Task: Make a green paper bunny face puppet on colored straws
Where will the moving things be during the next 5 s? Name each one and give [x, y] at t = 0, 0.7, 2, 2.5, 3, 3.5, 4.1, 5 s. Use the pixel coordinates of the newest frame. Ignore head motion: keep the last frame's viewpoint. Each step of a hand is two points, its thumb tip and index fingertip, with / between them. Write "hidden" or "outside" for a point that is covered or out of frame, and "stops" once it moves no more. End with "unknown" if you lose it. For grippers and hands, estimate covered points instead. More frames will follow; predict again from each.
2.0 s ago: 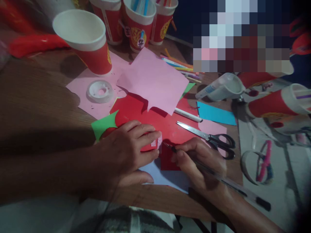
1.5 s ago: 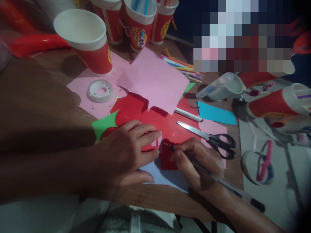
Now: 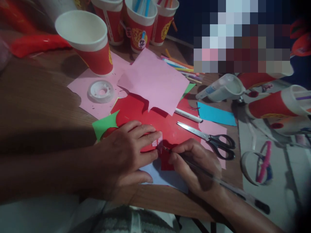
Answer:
clear ballpoint pen with black ends: [216, 179] [210, 178] [216, 179] [214, 180] [214, 179] [214, 180] [221, 177] [199, 196]
right hand: [173, 155]/[175, 156] [170, 156]/[172, 157] [174, 154]/[177, 157] [174, 156]/[175, 158] [173, 156]/[175, 159] [174, 156]/[175, 159] [177, 153]/[179, 156] [167, 166]/[161, 157]

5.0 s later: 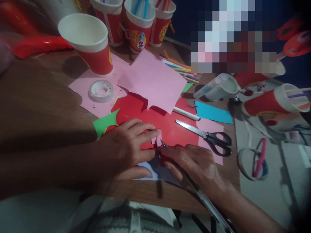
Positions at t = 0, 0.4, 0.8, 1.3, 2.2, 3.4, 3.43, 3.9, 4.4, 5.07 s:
clear ballpoint pen with black ends: [197, 188] [224, 185] [210, 174] [208, 174] [213, 171] [209, 171] [209, 171] [210, 172] [226, 172] [192, 188]
left hand: [151, 169]/[153, 154] [151, 172]/[151, 155] stops
right hand: [166, 161]/[160, 153] [192, 164]/[174, 160] [175, 156]/[174, 157] [173, 155]/[172, 157] [177, 153]/[178, 159] [174, 154]/[175, 158] [173, 154]/[175, 159] [176, 156]/[177, 160] [192, 149]/[192, 146] [170, 163]/[162, 154]

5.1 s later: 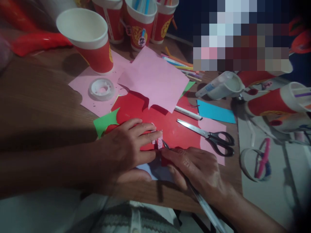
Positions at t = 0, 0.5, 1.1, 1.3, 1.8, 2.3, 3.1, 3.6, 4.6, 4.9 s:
clear ballpoint pen with black ends: [193, 189] [223, 175] [215, 173] [214, 174] [213, 176] [216, 176] [217, 176] [216, 177] [229, 143] [227, 141]
left hand: [150, 174]/[154, 155] [150, 174]/[154, 156] [149, 173]/[157, 154] [151, 175]/[156, 155] [150, 174]/[155, 154] [150, 175]/[156, 154] [151, 175]/[156, 154] [150, 173]/[156, 154] [151, 167]/[157, 153] [151, 149]/[154, 148]
right hand: [170, 163]/[163, 154] [183, 155]/[177, 157] [176, 157]/[176, 159] [176, 159]/[175, 158] [175, 158]/[174, 160] [177, 158]/[178, 161] [177, 157]/[179, 161] [178, 160]/[178, 161] [199, 124]/[200, 117] [198, 124]/[199, 117]

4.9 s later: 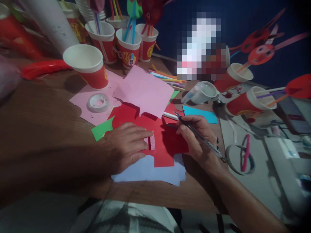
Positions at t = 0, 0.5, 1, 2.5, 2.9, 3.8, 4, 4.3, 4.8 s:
clear ballpoint pen with black ends: [201, 137] [195, 143] [178, 133] [210, 117] stops
small patterned pink paper ear strip: [153, 142] [153, 142] [153, 142] [153, 142] [153, 142] [145, 135] [147, 132] [147, 133] [146, 130]
left hand: [143, 151]/[147, 151] [138, 136]/[150, 136] [135, 130]/[144, 131] [131, 100]/[134, 103] [132, 106]/[136, 109] [135, 111]/[139, 114] [140, 116]/[142, 125] [146, 127]/[139, 138] [144, 127]/[141, 134]
right hand: [182, 126]/[182, 120] [176, 131]/[176, 124] [183, 129]/[172, 120] [172, 131]/[167, 132] [154, 130]/[146, 131] [155, 127]/[154, 131] [155, 121]/[158, 126] [154, 122]/[158, 127] [157, 117]/[157, 123]

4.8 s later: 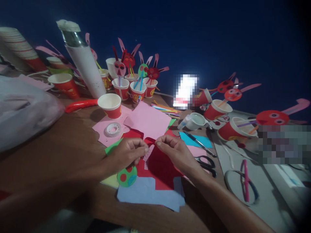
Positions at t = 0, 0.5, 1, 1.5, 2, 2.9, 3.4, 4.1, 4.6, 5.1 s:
small patterned pink paper ear strip: [149, 152] [147, 148] [154, 145] [162, 138] [156, 143] [151, 151] [157, 143] [156, 147] [167, 134] [170, 130]
left hand: [148, 149]/[145, 155] [146, 143]/[143, 151] [144, 138]/[143, 147] [141, 136]/[140, 142] [143, 138]/[141, 147] [144, 144]/[144, 151] [148, 166]/[151, 156] [146, 160]/[153, 165] unknown
right hand: [157, 142]/[157, 146] [149, 149]/[153, 156] [155, 144]/[158, 151] [163, 136]/[165, 142] [156, 143]/[159, 150] [154, 153]/[155, 158] [158, 144]/[162, 152] [157, 147]/[158, 154] [169, 134]/[170, 141] [172, 130]/[172, 137]

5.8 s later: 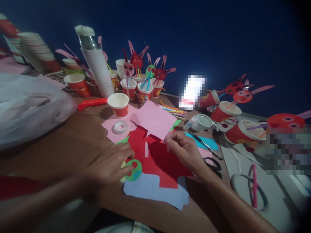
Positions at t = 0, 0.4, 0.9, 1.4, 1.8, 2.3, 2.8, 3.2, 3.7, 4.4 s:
small patterned pink paper ear strip: [167, 138] [164, 140] [162, 144] [161, 145] [164, 138] [165, 144] [168, 158] stops
round green paper bunny face with red eyes: [132, 170] [132, 172] [149, 160] [154, 151] [154, 141] [150, 142] [151, 142] [151, 143] [156, 148] [157, 156]
left hand: [134, 164]/[131, 163] [131, 160]/[128, 164] [145, 151]/[143, 155] [155, 139]/[156, 140] [153, 141]/[150, 144] [149, 141]/[145, 144] [150, 141]/[146, 144] [151, 142]/[146, 143] [146, 155]/[152, 159] [151, 165]/[151, 167]
right hand: [168, 139]/[167, 145] [165, 141]/[166, 148] [163, 144]/[165, 150] [160, 145]/[161, 151] [164, 139]/[165, 145] [165, 145]/[169, 153] [175, 161]/[178, 166] [173, 152]/[175, 157] [171, 147]/[173, 152] [172, 146]/[175, 151]

